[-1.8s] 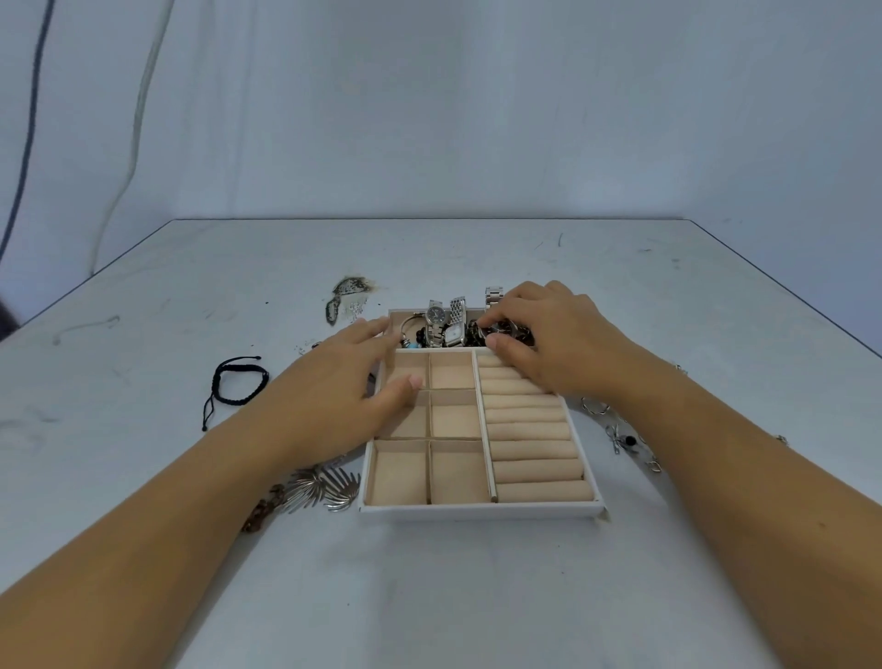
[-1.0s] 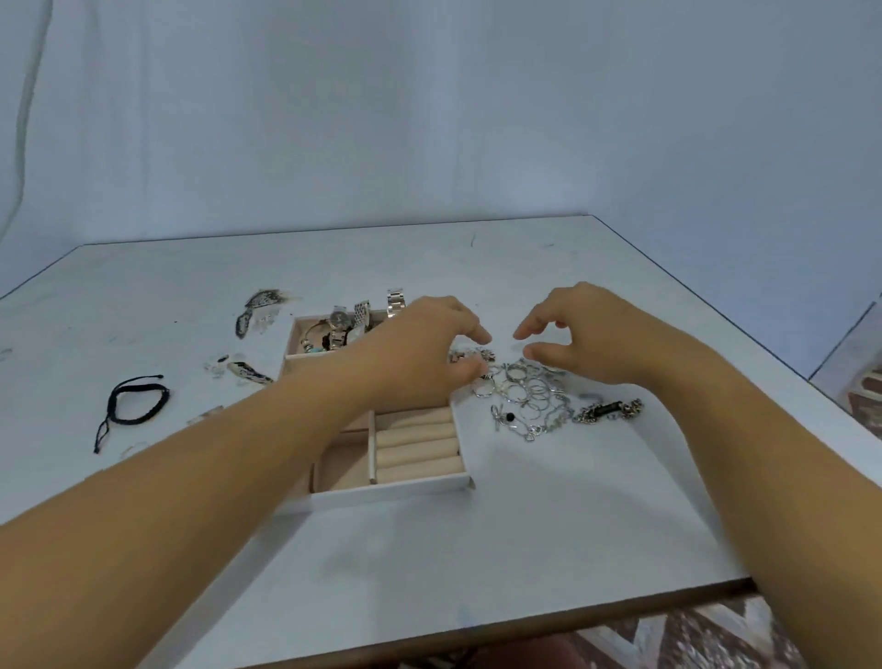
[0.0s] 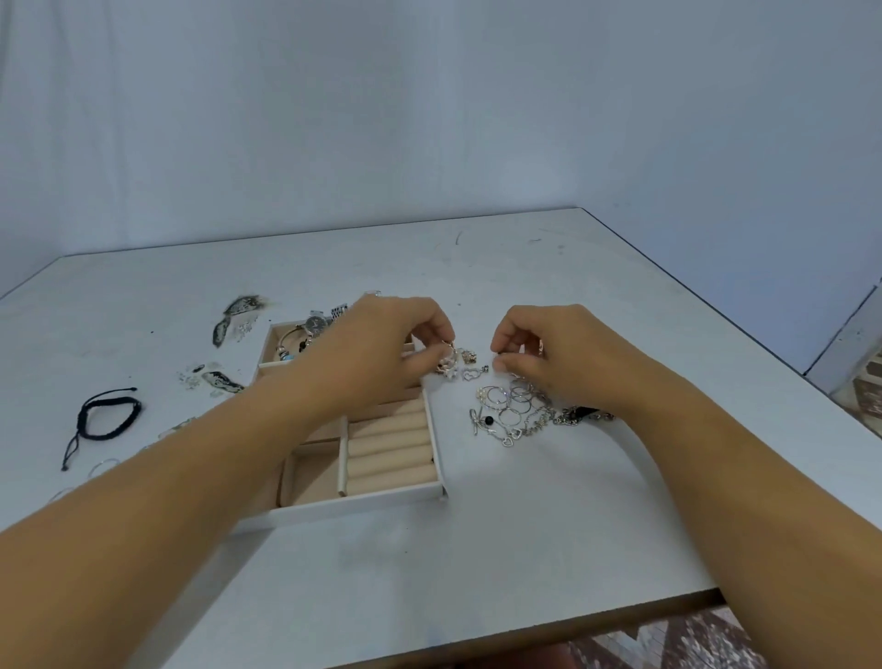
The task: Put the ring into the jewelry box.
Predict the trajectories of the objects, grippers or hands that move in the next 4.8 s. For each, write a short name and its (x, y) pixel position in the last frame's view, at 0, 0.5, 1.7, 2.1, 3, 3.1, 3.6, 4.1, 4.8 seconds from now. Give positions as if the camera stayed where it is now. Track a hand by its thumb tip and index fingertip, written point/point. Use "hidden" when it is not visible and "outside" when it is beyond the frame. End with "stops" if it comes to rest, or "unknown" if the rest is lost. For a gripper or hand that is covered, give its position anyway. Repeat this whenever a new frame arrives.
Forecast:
ornate silver ring: (448, 357) (356, 355) (378, 361) stops
silver band ring: (498, 356) (418, 334) (412, 343) (401, 354) (401, 361) stops
beaded silver hoop: hidden hidden hidden hidden hidden hidden hidden (485, 387) (443, 334)
left hand: (447, 348)/(452, 339) (352, 358)/(350, 342) (343, 365)/(357, 329) (306, 417)/(320, 352) (307, 420)/(321, 353) (307, 419)/(322, 353) (447, 381)/(456, 329) (505, 395)/(498, 376) (437, 315)/(442, 318)
right hand: (492, 361)/(493, 352) (413, 329)/(403, 326) (409, 341)/(401, 334) (394, 352)/(389, 342) (395, 357)/(383, 355) (409, 352)/(390, 348) (528, 351)/(518, 346) (517, 386)/(509, 371) (501, 371)/(495, 368)

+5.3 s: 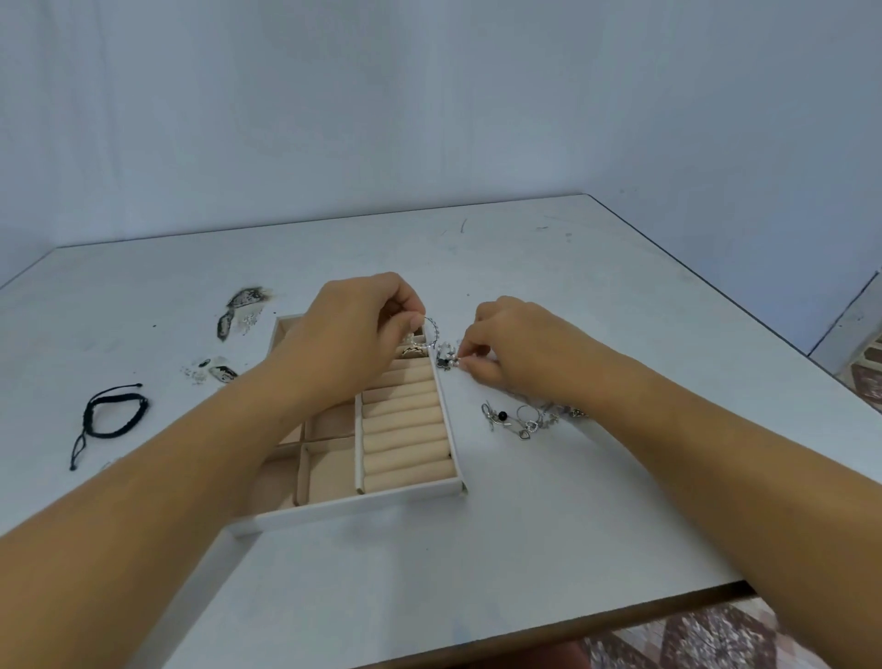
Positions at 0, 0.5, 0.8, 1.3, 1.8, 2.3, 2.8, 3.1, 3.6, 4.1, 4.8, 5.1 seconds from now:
beaded silver hoop: (426, 332) (423, 347) (406, 351) (276, 340) (273, 361) (288, 389) (288, 389) (288, 389) (288, 389) hidden hidden hidden
silver chain bracelet with dark charm: (449, 359) (450, 360) (448, 351) (357, 328) (308, 326) (318, 338) (280, 322) (270, 333) (297, 378) (291, 384) hidden hidden
left hand: (418, 313)/(421, 317) (417, 327)/(419, 331) (400, 333)/(407, 333) (265, 320)/(270, 320) (260, 344)/(268, 344) (284, 364)/(284, 367) (268, 432)/(275, 339) (257, 429)/(264, 344) (256, 431)/(264, 347) (257, 430)/(265, 344) (481, 363)/(485, 324) (504, 366)/(492, 362)
right hand: (459, 356)/(461, 355) (475, 362)/(474, 365) (464, 334)/(445, 327) (350, 286)/(329, 278) (300, 281)/(280, 270) (311, 288)/(291, 275) (275, 258)/(253, 246) (256, 268)/(236, 258) (289, 353)/(277, 348) (281, 367)/(263, 365) (528, 347)/(520, 338) (531, 370)/(534, 366)

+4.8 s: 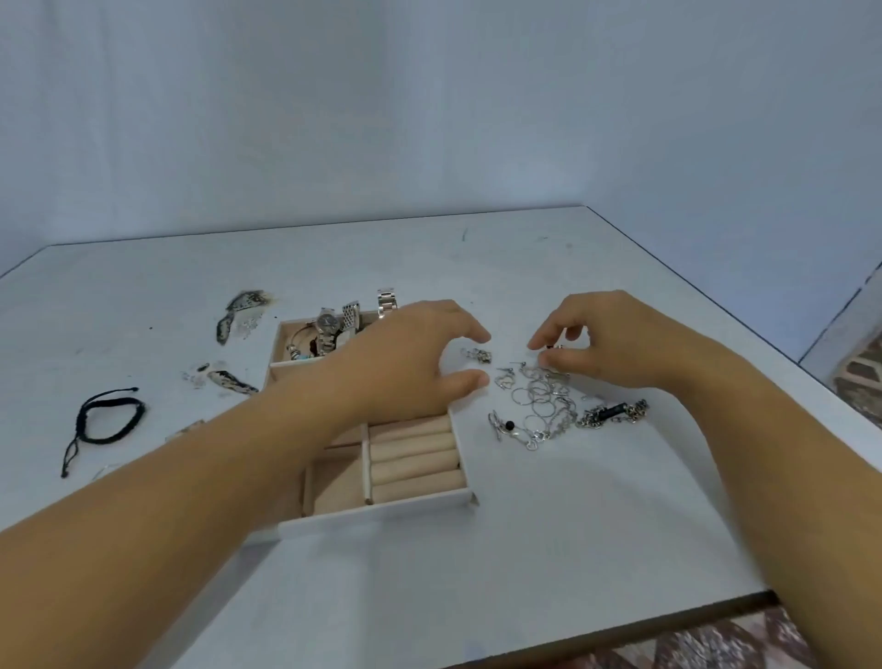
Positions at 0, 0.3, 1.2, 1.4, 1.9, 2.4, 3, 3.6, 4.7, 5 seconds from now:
small silver earring: (504, 377) (504, 377) (513, 368) (499, 350) (295, 355) (291, 374) hidden hidden hidden hidden
small silver earring: hidden (530, 370) (525, 367) (517, 365) (396, 351) (328, 349) (309, 367) (300, 383) hidden hidden
left hand: (491, 372)/(494, 332) (513, 375)/(499, 371) (517, 370)/(507, 365) (498, 345)/(493, 346) (293, 357)/(288, 356) (291, 375)/(291, 383) (270, 437)/(277, 342) (271, 429)/(274, 344) (472, 347)/(476, 310) (488, 351)/(495, 339)
right hand: (536, 357)/(527, 348) (540, 380)/(543, 376) (520, 367)/(532, 362) (520, 362)/(527, 359) (399, 353)/(389, 344) (336, 342)/(325, 342) (313, 362)/(304, 357) (293, 376)/(294, 378) (559, 337)/(544, 336) (552, 344)/(531, 345)

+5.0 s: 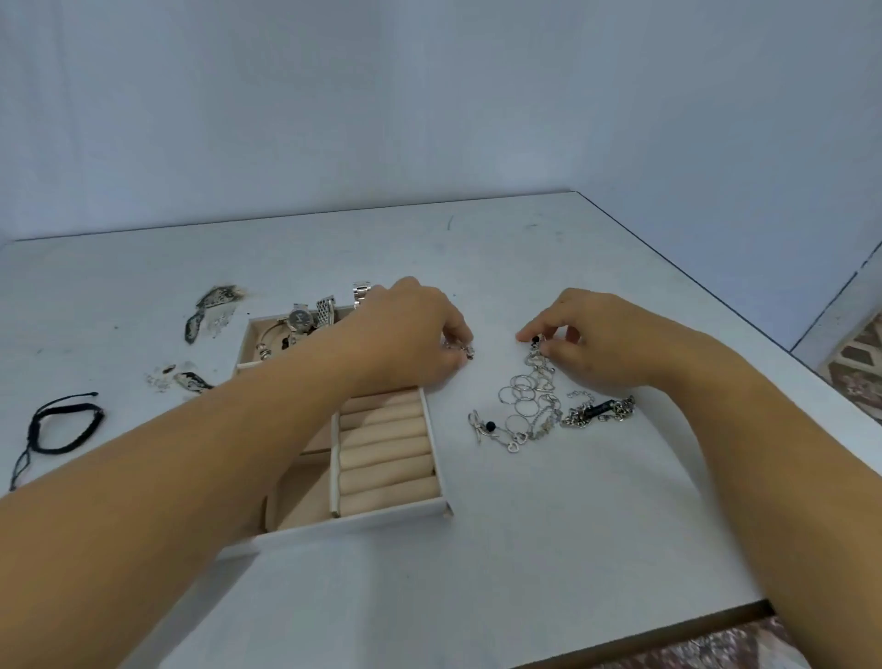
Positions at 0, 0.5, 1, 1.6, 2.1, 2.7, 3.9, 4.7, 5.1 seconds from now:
small silver charm: (467, 350) (473, 346) (416, 318) (273, 353) (257, 361) hidden hidden hidden hidden
dangling earring with black stone: (536, 345) (546, 337) (515, 316) (305, 317) (305, 338) (282, 356) (279, 379) (299, 388) (301, 391)
left hand: (468, 347)/(476, 334) (473, 349)/(471, 343) (411, 314)/(422, 306) (270, 362)/(277, 346) (259, 365)/(267, 353) (237, 445)/(255, 351) (230, 447)/(232, 343) stops
right hand: (536, 338)/(514, 339) (542, 319)/(535, 325) (519, 293)/(504, 290) (315, 290)/(299, 289) (316, 311)/(300, 310) (291, 317)/(274, 316) (284, 354)/(282, 360) (287, 369)/(276, 364) (299, 352)/(288, 351)

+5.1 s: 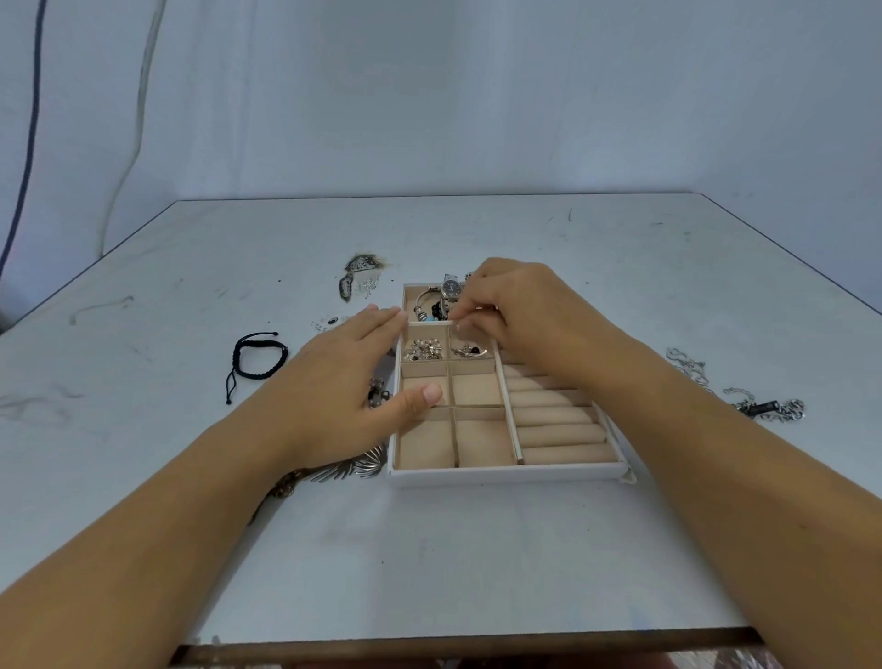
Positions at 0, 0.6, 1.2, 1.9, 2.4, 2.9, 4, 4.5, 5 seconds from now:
thin wire ring: hidden hidden hidden (657, 368) (628, 351) (613, 329) (520, 346) stops
thin wire ring: hidden hidden hidden (647, 380) (647, 380) (647, 362) (546, 341) stops
left hand: (434, 387)/(411, 302) (447, 385)/(422, 300) (677, 364)/(672, 329) (671, 349)/(663, 352) (643, 336)/(637, 339) (620, 317)/(619, 322) (526, 343)/(522, 340) (557, 396)/(513, 299) (543, 399)/(516, 305)
right hand: (463, 316)/(452, 314) (501, 316)/(487, 312) (708, 347)/(693, 345) (720, 342)/(703, 347) (644, 361)/(644, 343) (640, 362)/(662, 359) (543, 337)/(547, 332) (547, 337)/(543, 334) (545, 337)/(535, 337)

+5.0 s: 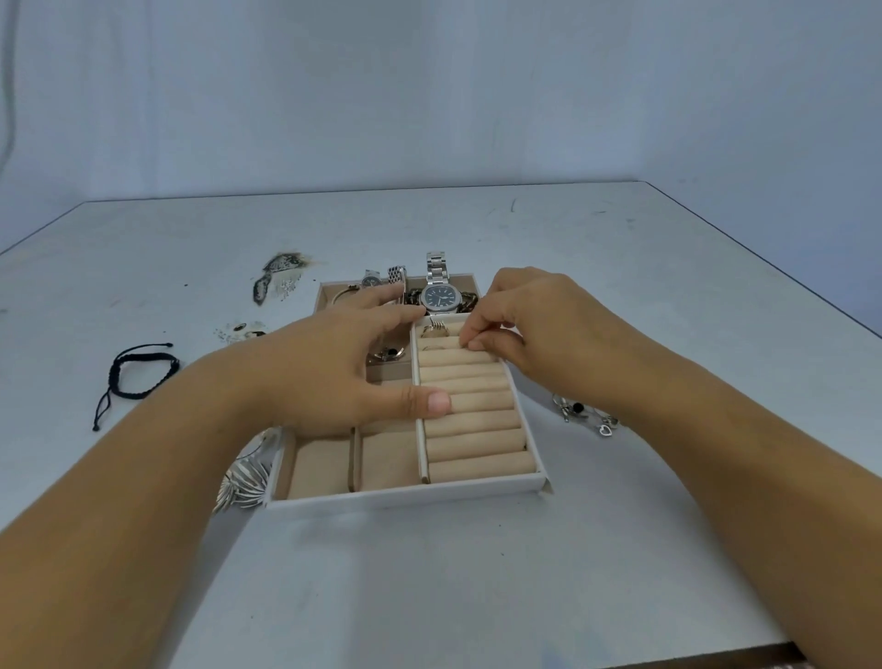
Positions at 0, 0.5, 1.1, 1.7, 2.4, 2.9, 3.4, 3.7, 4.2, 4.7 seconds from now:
thin wire ring: (573, 368) (573, 368) (573, 368) (572, 374) (550, 313) (446, 345) (442, 361) (443, 360) (441, 361) hidden
thin wire ring: hidden hidden hidden (620, 390) (619, 388) (552, 338) (488, 346) (481, 351) (483, 353) (477, 357)
left hand: (448, 405)/(436, 300) (468, 387)/(445, 302) (599, 361)/(585, 339) (600, 366)/(571, 349) (563, 308)/(547, 306) (450, 338)/(442, 344) (454, 350)/(441, 350) (446, 366)/(444, 366) (445, 348)/(446, 348) (438, 420)/(440, 345)
right hand: (467, 334)/(458, 335) (526, 272)/(501, 245) (606, 382)/(605, 370) (618, 388)/(626, 380) (616, 382)/(638, 375) (549, 335)/(553, 332) (488, 337)/(486, 336) (483, 341)/(481, 337) (483, 348)/(482, 342) (474, 351)/(472, 347)

